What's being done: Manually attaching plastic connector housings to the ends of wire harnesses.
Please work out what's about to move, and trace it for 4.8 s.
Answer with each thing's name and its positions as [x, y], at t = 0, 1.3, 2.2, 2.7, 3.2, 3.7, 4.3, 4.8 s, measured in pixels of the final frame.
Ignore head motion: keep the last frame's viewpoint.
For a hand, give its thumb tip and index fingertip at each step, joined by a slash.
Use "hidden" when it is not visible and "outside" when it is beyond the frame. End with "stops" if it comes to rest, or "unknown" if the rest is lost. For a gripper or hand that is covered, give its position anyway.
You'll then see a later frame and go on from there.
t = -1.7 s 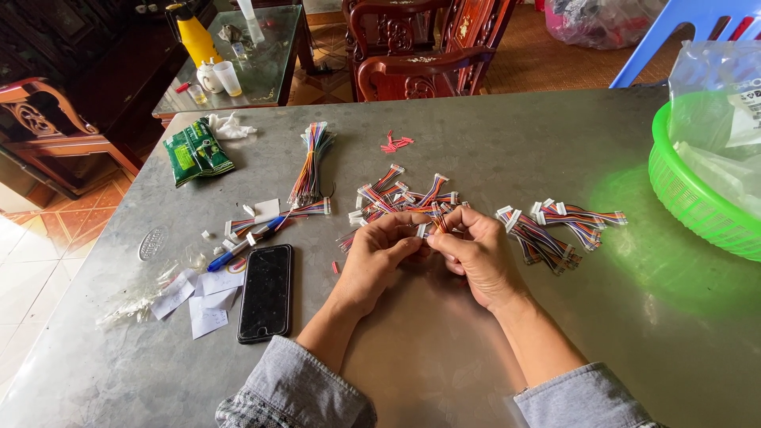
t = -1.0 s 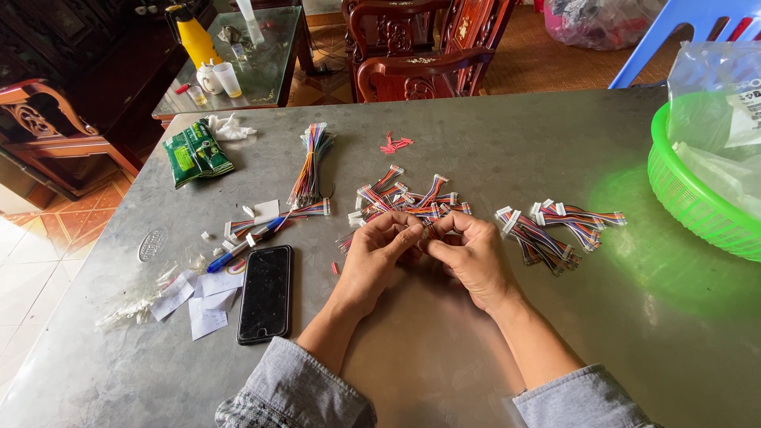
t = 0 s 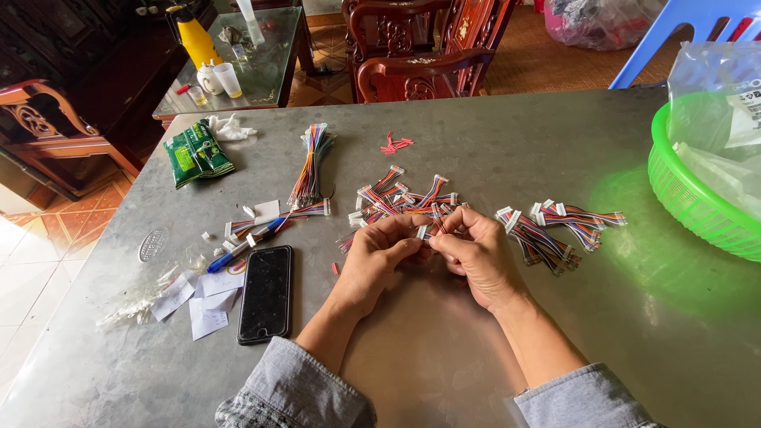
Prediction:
multicolored wire harness: [439, 221] [438, 219] [438, 233] [448, 250] [437, 234] stops
left hand: [422, 243]/[431, 223] [424, 233]/[428, 229] [420, 237]/[427, 222] [420, 227]/[422, 226] [421, 225]/[425, 228] [422, 226]/[426, 227] [421, 241]/[429, 224] [421, 242]/[429, 223]

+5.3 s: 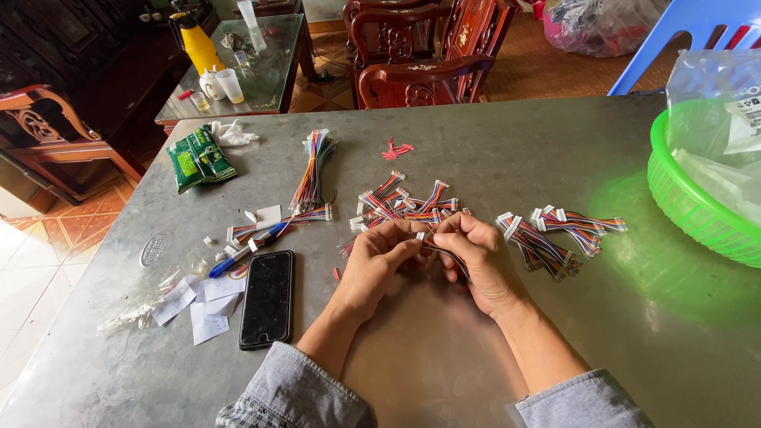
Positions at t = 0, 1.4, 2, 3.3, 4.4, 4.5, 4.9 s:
multicolored wire harness: [451, 254] [439, 233] [437, 230] [438, 237] hidden hidden hidden
multicolored wire harness: hidden hidden hidden hidden [432, 211] [439, 210] [458, 206]
left hand: [422, 242]/[429, 230] [421, 246]/[428, 230] [421, 245]/[430, 229] [419, 245]/[429, 229] [409, 239]/[418, 226] [409, 242]/[419, 226] [420, 230]/[434, 245]
right hand: [434, 237]/[436, 240] [432, 248]/[441, 248] [430, 241]/[439, 242] [428, 247]/[437, 247] [458, 218]/[454, 209] [461, 214]/[458, 209] [474, 219]/[483, 221]

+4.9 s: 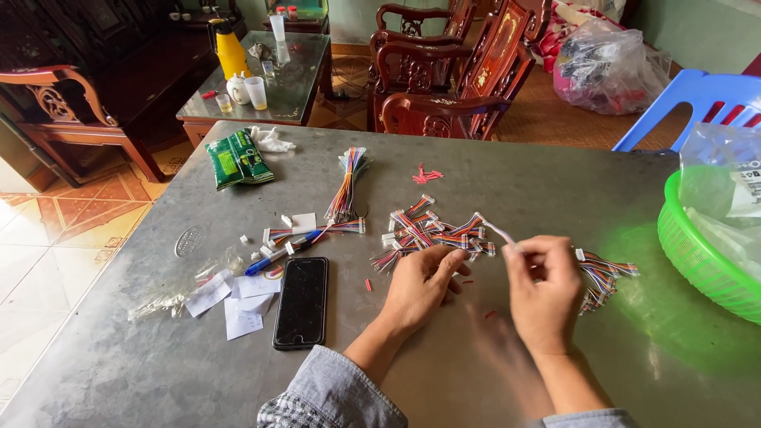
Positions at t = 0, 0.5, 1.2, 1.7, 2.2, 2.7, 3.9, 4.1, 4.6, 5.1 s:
multicolored wire harness: [499, 233] [471, 231] [487, 246] [490, 253] [484, 265] [474, 248] [497, 244] [497, 245] [486, 245] [472, 250]
left hand: [463, 251]/[473, 266] [463, 253]/[469, 256] [472, 274]/[473, 277] [474, 281]/[475, 286] [471, 288]/[474, 289] [474, 274]/[473, 277] [461, 285]/[459, 280] [461, 277]/[457, 271] [463, 259]/[470, 259] [459, 254]/[460, 252]
right hand: [513, 247]/[522, 250] [460, 270]/[466, 269] [474, 257]/[479, 271] [473, 264]/[482, 276] [484, 251]/[487, 258] [479, 247]/[475, 247] [490, 253]/[491, 249] [487, 255]/[489, 252] [481, 252]/[479, 257] [470, 260]/[470, 270]

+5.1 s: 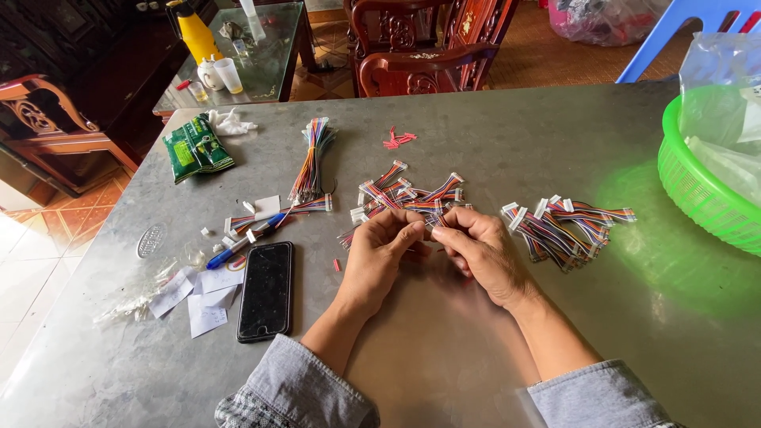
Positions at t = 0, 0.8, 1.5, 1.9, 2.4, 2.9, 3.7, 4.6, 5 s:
multicolored wire harness: [436, 218] [451, 214] [441, 220] [440, 221] [441, 222] [440, 225] [448, 218] [453, 220] [443, 223]
left hand: [421, 223]/[425, 222] [416, 220]/[420, 212] [422, 223]/[427, 217] [423, 221]/[429, 217] [426, 223]/[431, 215] [420, 227]/[425, 216] [428, 225]/[430, 226] [429, 237]/[435, 216] [427, 237]/[434, 218]

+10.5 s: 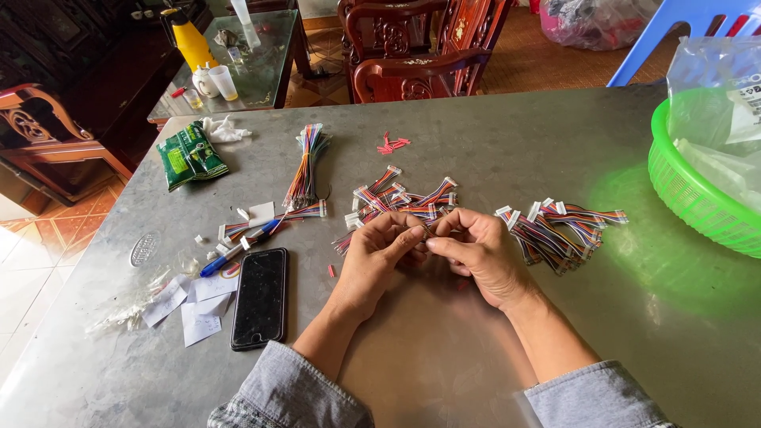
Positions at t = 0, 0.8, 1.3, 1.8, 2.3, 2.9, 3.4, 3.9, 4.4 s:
left hand: [425, 230]/[427, 228] [424, 245]/[427, 227] [423, 242]/[427, 226] [423, 231]/[427, 228] [426, 246]/[429, 227] [423, 245]/[428, 223] [421, 243]/[425, 226] [422, 228]/[424, 228] [424, 245]/[426, 229]

